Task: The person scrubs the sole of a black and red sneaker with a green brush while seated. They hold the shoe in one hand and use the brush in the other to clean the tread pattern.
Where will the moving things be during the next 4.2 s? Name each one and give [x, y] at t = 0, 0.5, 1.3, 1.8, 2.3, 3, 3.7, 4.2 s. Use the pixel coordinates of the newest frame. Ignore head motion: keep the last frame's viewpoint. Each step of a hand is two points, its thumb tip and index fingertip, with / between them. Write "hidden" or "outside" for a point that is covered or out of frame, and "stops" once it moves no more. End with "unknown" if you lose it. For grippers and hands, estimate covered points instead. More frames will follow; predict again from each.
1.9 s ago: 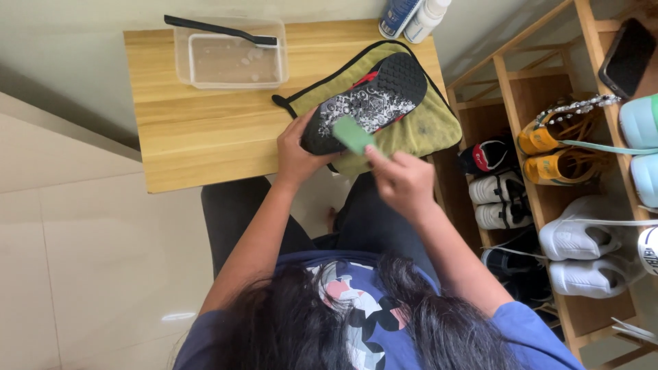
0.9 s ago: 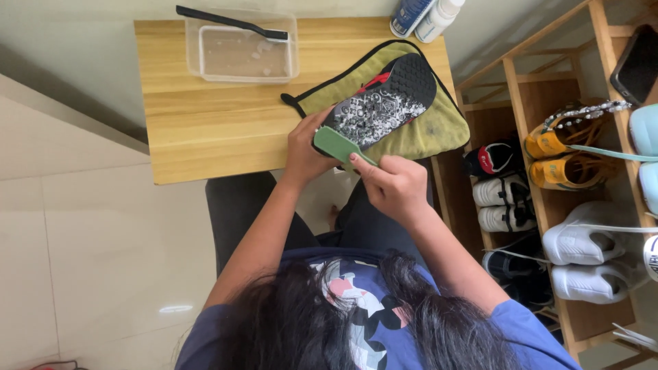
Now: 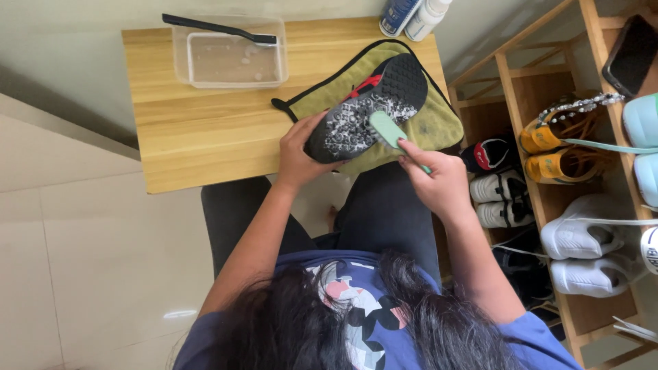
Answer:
green scrub brush: [394, 136] [389, 129] [378, 123] [372, 121] [362, 124] [387, 119] [399, 107] [390, 117]
right hand: [402, 162]/[400, 144] [401, 155]/[396, 137] [390, 151]/[385, 130] [387, 151]/[378, 134] [379, 154]/[370, 138] [397, 152]/[391, 131] [408, 134]/[404, 118] [400, 146]/[396, 128]

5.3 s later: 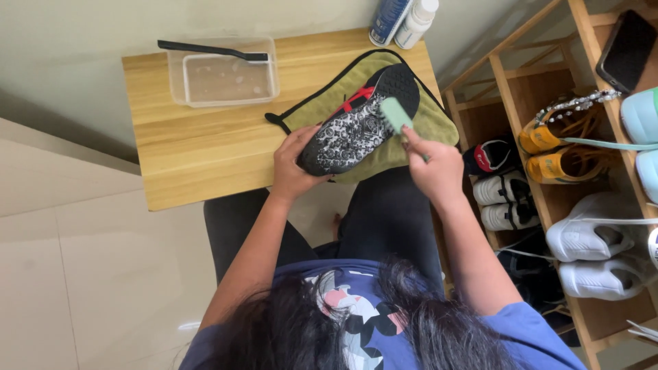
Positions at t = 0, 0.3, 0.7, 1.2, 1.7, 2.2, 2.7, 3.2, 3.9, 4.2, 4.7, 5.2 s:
green scrub brush: [400, 121] [410, 119] [402, 128] [412, 118] [376, 124] [375, 128] [383, 143] [385, 140] [393, 137] [384, 137] [383, 130] [376, 147]
right hand: [408, 149]/[404, 132] [417, 145]/[417, 129] [409, 157]/[407, 137] [419, 146]/[418, 128] [389, 151]/[385, 134] [383, 155]/[381, 137] [387, 167]/[387, 152] [390, 168]/[390, 151] [403, 162]/[401, 145] [398, 160]/[393, 143] [401, 152]/[392, 135] [395, 169]/[386, 151]

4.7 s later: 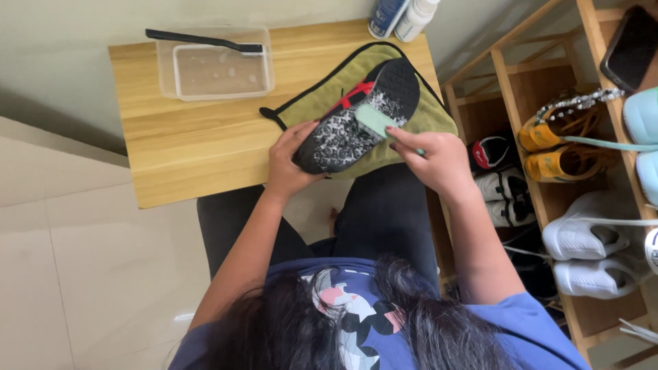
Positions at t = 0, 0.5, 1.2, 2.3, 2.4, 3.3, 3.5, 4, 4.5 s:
green scrub brush: [382, 125] [375, 143] [367, 149] [362, 142] [380, 134] [403, 127] [419, 122] [414, 133] [397, 134]
right hand: [400, 148]/[391, 131] [394, 165]/[385, 147] [391, 170]/[378, 152] [385, 167]/[375, 148] [394, 159]/[387, 142] [409, 154]/[409, 138] [424, 146]/[424, 132] [416, 155]/[418, 142] [399, 158]/[401, 146]

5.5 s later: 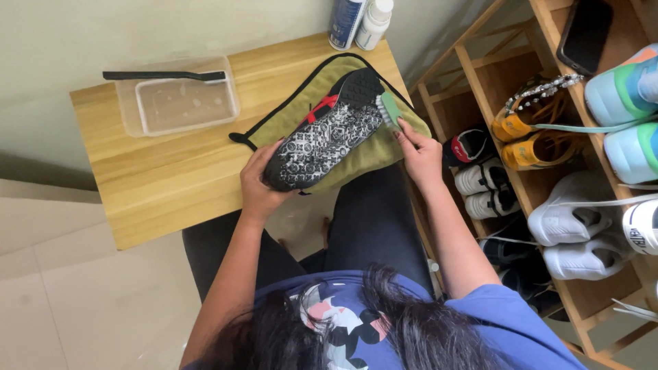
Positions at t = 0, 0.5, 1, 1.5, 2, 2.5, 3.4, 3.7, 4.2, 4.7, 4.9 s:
green scrub brush: [392, 113] [379, 125] [368, 119] [361, 114] [367, 106] [369, 105] [373, 91] [380, 105] [380, 105] [376, 101] [371, 101]
right hand: [396, 135]/[397, 122] [386, 146]/[387, 135] [372, 144]/[370, 130] [371, 135]/[368, 121] [377, 131]/[374, 116] [379, 127]/[377, 114] [385, 116]/[381, 100] [389, 132]/[386, 114] [389, 131]/[387, 116] [385, 125]/[382, 109] [381, 128]/[377, 112]

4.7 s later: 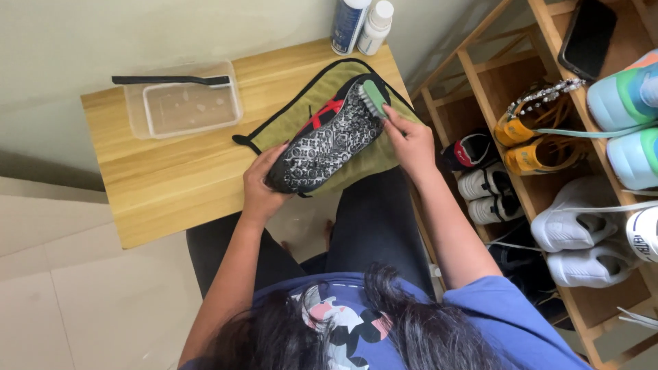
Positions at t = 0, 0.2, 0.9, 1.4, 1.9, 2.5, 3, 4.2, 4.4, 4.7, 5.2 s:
black and red sneaker: [328, 136] [328, 137] [330, 135] [328, 135] [327, 135] [327, 135] [326, 135] [309, 167] [308, 158] [306, 159] [303, 161]
green scrub brush: [376, 101] [371, 100] [379, 119] [385, 117] [392, 118] [386, 119] [395, 113] [280, 101] [218, 112] [225, 115] [241, 104]
left hand: [302, 188]/[290, 145] [303, 188]/[290, 146] [303, 189]/[292, 146] [303, 188]/[290, 144] [304, 189]/[291, 146] [303, 188]/[290, 144] [302, 188]/[289, 145] [290, 205]/[274, 161] [290, 205]/[274, 160] [289, 205]/[272, 160] [286, 202]/[270, 156]
right hand: [385, 125]/[382, 109] [381, 127]/[378, 111] [384, 145]/[384, 130] [391, 143]/[392, 132] [395, 141]/[398, 127] [390, 143]/[393, 130] [397, 137]/[399, 122] [299, 118]/[291, 102] [241, 122]/[233, 114] [242, 115]/[238, 113] [257, 107]/[251, 100]

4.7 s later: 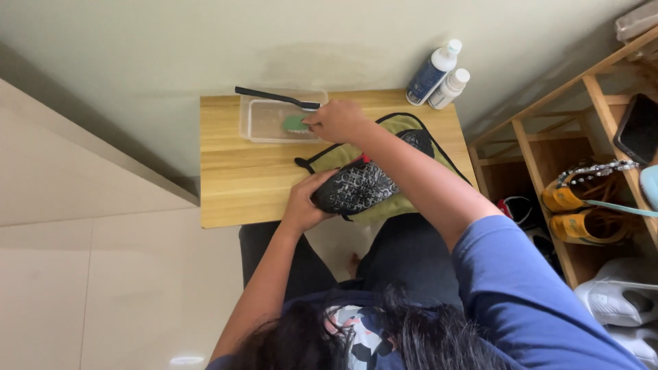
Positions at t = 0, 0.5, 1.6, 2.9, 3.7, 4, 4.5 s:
black and red sneaker: [370, 177] [366, 178] [376, 164] stops
green scrub brush: [299, 124] [318, 117] [410, 168] [436, 168] [435, 165] [427, 160] [428, 151]
right hand: [315, 127]/[310, 125] [332, 123]/[328, 116] [414, 193]/[415, 177] [437, 192]/[440, 177] [438, 190]/[440, 175] [431, 186]/[431, 171] [433, 175]/[432, 162]

